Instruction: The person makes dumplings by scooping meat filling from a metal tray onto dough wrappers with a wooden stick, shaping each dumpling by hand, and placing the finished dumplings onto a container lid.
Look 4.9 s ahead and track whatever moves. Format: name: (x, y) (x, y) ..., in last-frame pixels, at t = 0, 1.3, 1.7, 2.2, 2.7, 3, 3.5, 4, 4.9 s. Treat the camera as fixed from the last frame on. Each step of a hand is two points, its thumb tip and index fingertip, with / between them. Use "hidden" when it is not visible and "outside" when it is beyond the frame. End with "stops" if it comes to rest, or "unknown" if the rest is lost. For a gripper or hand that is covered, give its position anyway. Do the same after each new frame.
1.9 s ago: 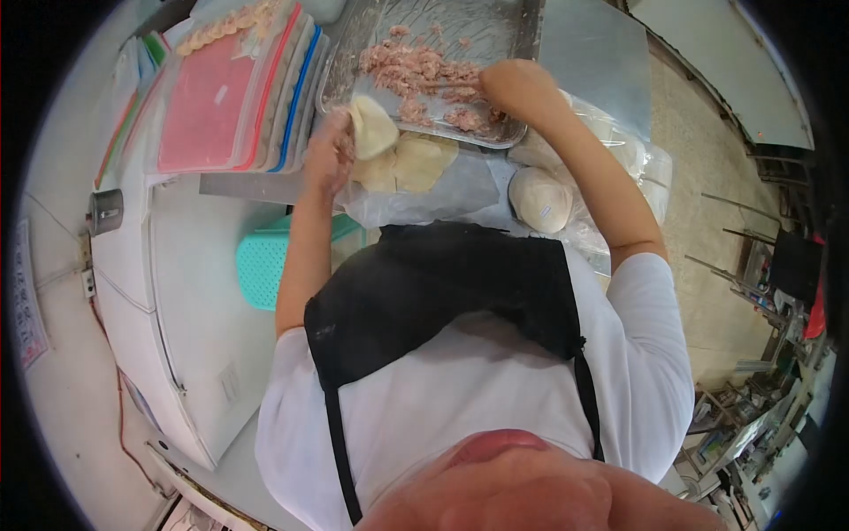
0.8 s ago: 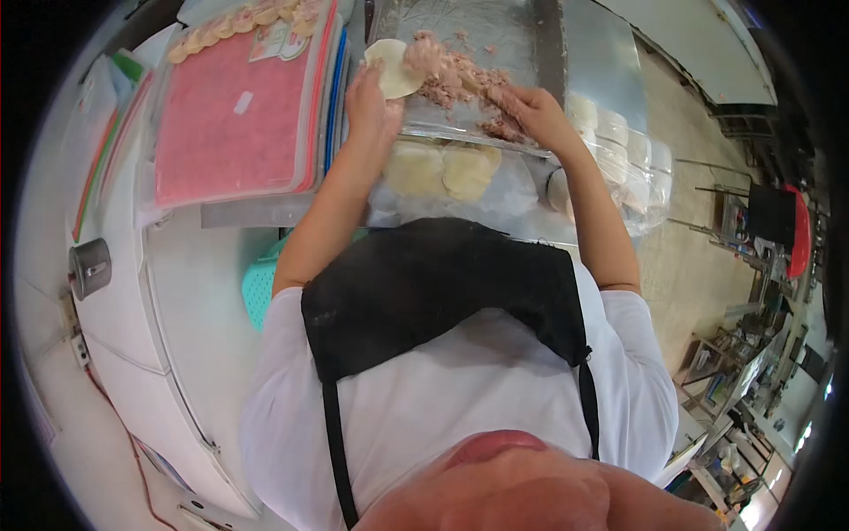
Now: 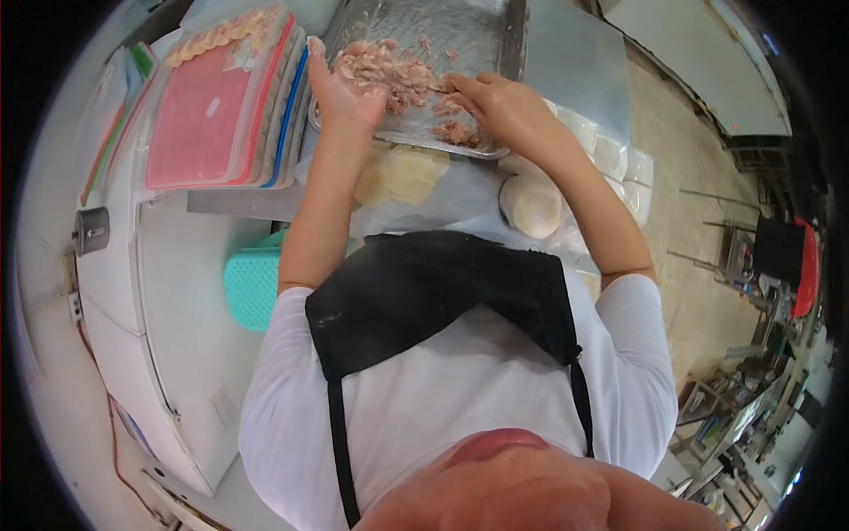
wooden filling stick: (427, 84) (440, 67) (423, 70) (396, 105) (255, 112) (268, 128) (395, 127) (488, 125) (486, 95)
round dough wrapper: (361, 66) (382, 58) (373, 69) (337, 99) (221, 124) (193, 117) (247, 38) hidden hidden
left hand: (313, 46)/(361, 39) (413, 81)/(412, 44) (394, 78)/(385, 73) (375, 120)/(375, 80) (243, 144)/(241, 108) (207, 139)/(208, 111) (244, 43)/(240, 7) (252, 40)/(258, 6) (419, 187)/(421, 173)
right hand: (463, 102)/(455, 85) (481, 77)/(464, 71) (460, 84)/(451, 75) (452, 115)/(438, 102) (299, 132)/(294, 96) (294, 154)/(299, 131) (410, 179)/(424, 163) (505, 119)/(518, 119) (517, 100)/(521, 101)

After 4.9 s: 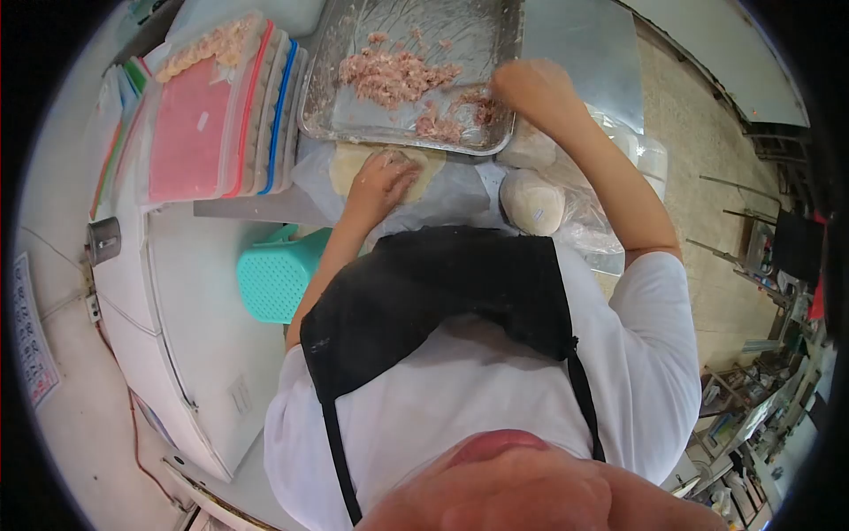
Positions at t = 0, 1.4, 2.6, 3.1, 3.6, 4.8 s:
wooden filling stick: (475, 88) (421, 116) (367, 93) (391, 86) (438, 80) (414, 66)
round dough wrapper: (378, 166) (350, 168) (331, 145) (326, 77) (334, 87) (359, 76)
left hand: (413, 187)/(413, 173) (352, 187)/(363, 177) (302, 135)/(323, 122) (258, 76)/(315, 49) (269, 90)/(326, 62) (371, 84)/(372, 61)
right hand: (509, 91)/(514, 92) (426, 116)/(450, 118) (384, 101)/(387, 112) (420, 100)/(422, 87) (460, 89)/(458, 81) (448, 69)/(436, 58)

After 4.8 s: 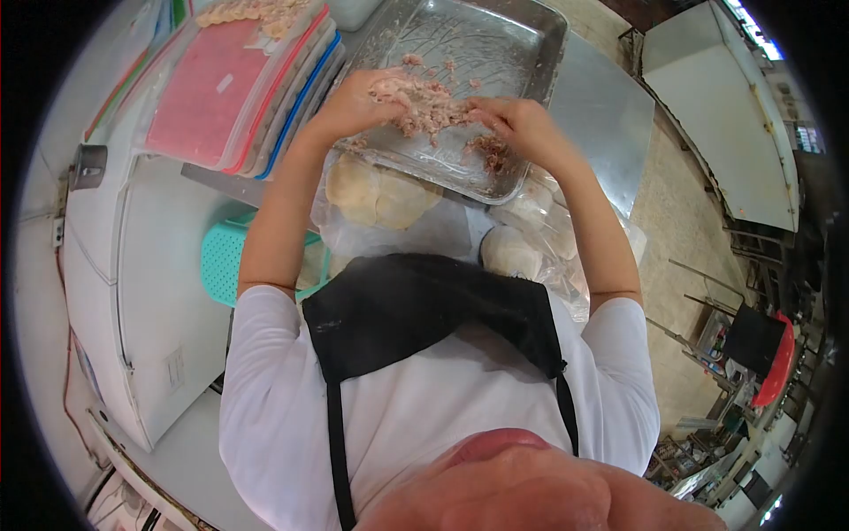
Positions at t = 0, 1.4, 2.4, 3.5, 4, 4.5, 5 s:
wooden filling stick: (448, 106) (448, 97) (217, 148) (432, 188) (502, 156) (496, 129) (495, 106)
round dough wrapper: (391, 96) (353, 109) (189, 138) (270, 14) hidden hidden hidden
round dough wrapper: hidden hidden hidden hidden (344, 206) (365, 189) (384, 171)
left hand: (403, 110)/(410, 87) (376, 130)/(372, 70) (201, 163)/(206, 138) (271, 22)/outside (278, 54)/(292, 1) (403, 219)/(411, 199) (379, 179)/(382, 172)
right hand: (479, 121)/(470, 106) (500, 138)/(491, 119) (241, 174)/(249, 146) (442, 244)/(441, 225) (534, 167)/(540, 171) (524, 136)/(525, 135) (519, 121)/(521, 123)

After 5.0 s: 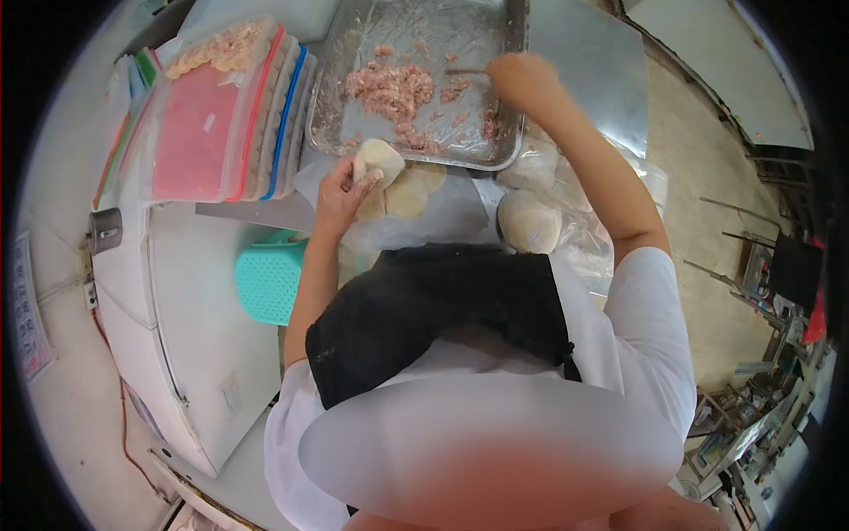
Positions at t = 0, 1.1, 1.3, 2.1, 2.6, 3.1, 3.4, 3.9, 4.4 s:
wooden filling stick: (471, 72) (466, 115) (470, 123) (426, 157) (441, 150) (476, 137) (484, 142) (427, 134) (423, 154)
round dough wrapper: (378, 162) (326, 87) stops
left hand: (373, 171)/(376, 164) (318, 88)/(321, 78) stops
right hand: (500, 80)/(503, 81) (483, 122)/(490, 123) (486, 116)/(489, 118) (452, 172)/(460, 179) (468, 155)/(476, 160) (496, 150)/(503, 152) (506, 149)/(512, 155) (451, 146)/(460, 150) (454, 169)/(461, 173)

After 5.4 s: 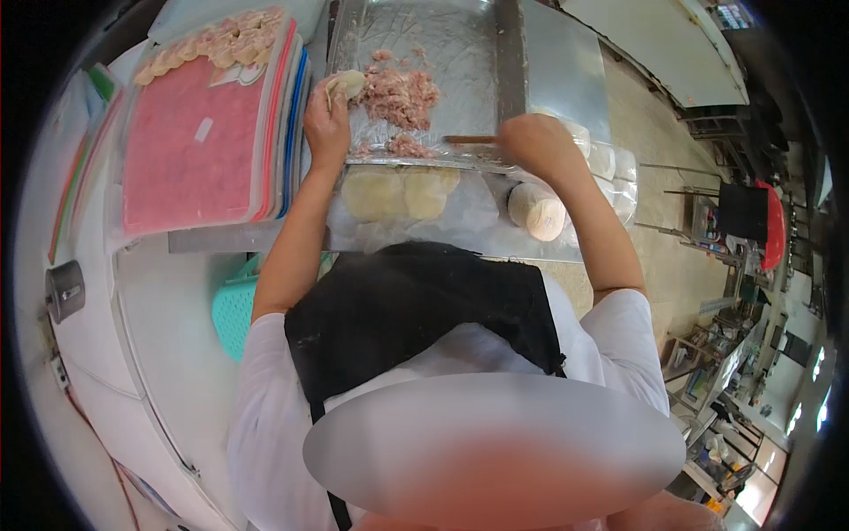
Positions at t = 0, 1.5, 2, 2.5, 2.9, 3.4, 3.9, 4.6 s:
wooden filling stick: (474, 139) (501, 161) (487, 245) (604, 304) (609, 272) (646, 244) (721, 256) (714, 113)
round dough wrapper: (346, 86) (443, 156) (458, 222) (561, 251) (566, 248) (635, 213) (713, 242) (717, 108)
left hand: (342, 87)/(337, 76) (417, 138)/(434, 113) (438, 239)/(464, 198) (556, 269)/(566, 229) (562, 263)/(568, 226) (629, 223)/(637, 199) (712, 247)/(716, 233) (716, 113)/(715, 99)
right hand: (509, 142)/(515, 148) (536, 203)/(534, 171) (511, 287)/(515, 265) (615, 336)/(621, 319) (621, 304)/(624, 286) (656, 273)/(659, 259) (720, 275)/(722, 267) (722, 133)/(720, 125)

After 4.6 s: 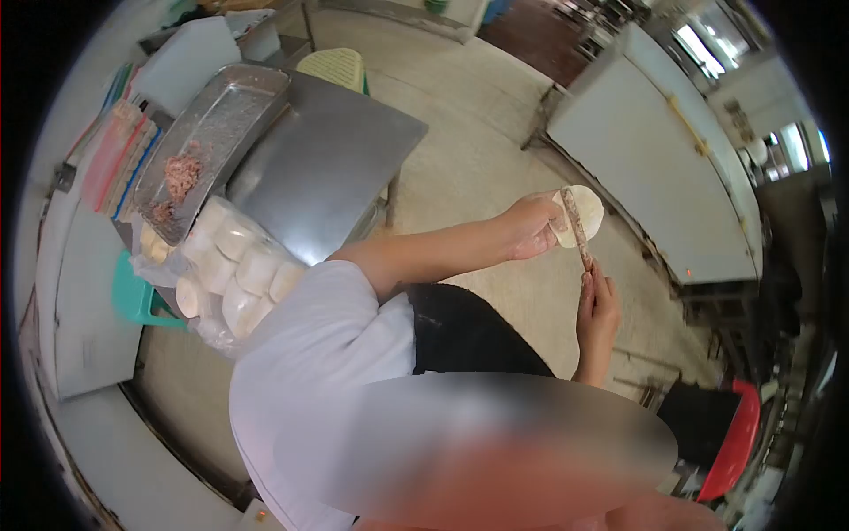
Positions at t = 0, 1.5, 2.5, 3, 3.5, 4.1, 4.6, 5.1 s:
wooden filling stick: (578, 232) outside outside outside outside stops
round dough wrapper: (577, 216) outside outside (229, 2) (222, 9) stops
left hand: (562, 224)/(583, 200) outside outside (221, 3)/(219, 7) (214, 11)/(213, 15) stops
right hand: (589, 276)/(594, 261) outside outside (198, 9)/(193, 12) (175, 21)/(173, 22) (179, 25)/(178, 26) (172, 12)/(170, 12) (183, 14)/(179, 17)

